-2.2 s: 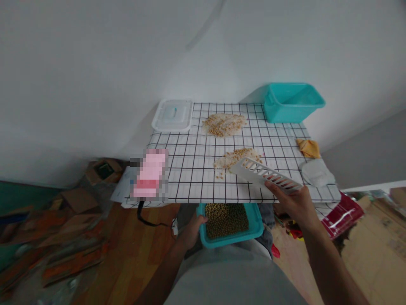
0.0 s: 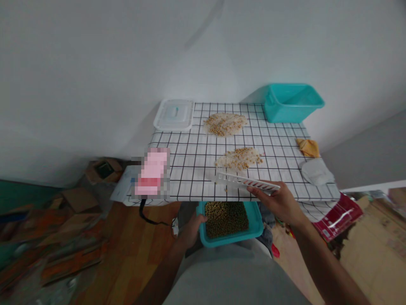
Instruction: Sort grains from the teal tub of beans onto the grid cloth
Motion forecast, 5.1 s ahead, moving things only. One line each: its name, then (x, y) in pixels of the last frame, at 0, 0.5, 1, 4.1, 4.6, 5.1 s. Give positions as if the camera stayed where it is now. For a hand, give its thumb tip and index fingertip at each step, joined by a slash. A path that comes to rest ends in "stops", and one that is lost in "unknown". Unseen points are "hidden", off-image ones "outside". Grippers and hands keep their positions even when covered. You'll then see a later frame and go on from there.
white slotted plastic scraper: (247, 182) (249, 180) (246, 183) (264, 143) (256, 150) (275, 160)
left hand: (205, 217)/(209, 215) (203, 216)/(205, 217) (203, 215)/(206, 215) (220, 210)/(221, 215) (218, 213)/(220, 218) unknown
right hand: (252, 191)/(246, 184) (255, 188)/(248, 182) (252, 189)/(245, 182) (274, 149)/(264, 145) (266, 156)/(258, 154) (285, 167)/(277, 165)

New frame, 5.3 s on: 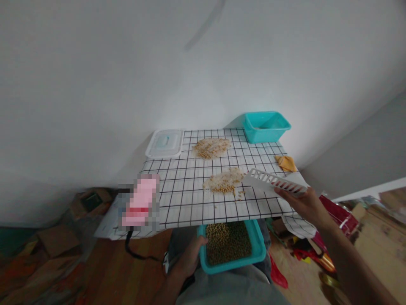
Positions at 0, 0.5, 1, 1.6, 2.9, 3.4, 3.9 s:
white slotted plastic scraper: (274, 183) (271, 195) (267, 202) (263, 201) (245, 188) (251, 193) (240, 209)
right hand: (280, 192)/(276, 187) (277, 204)/(273, 197) (273, 211)/(269, 208) (266, 211)/(263, 208) (251, 196)/(246, 190) (255, 201)/(250, 197) (246, 213)/(237, 206)

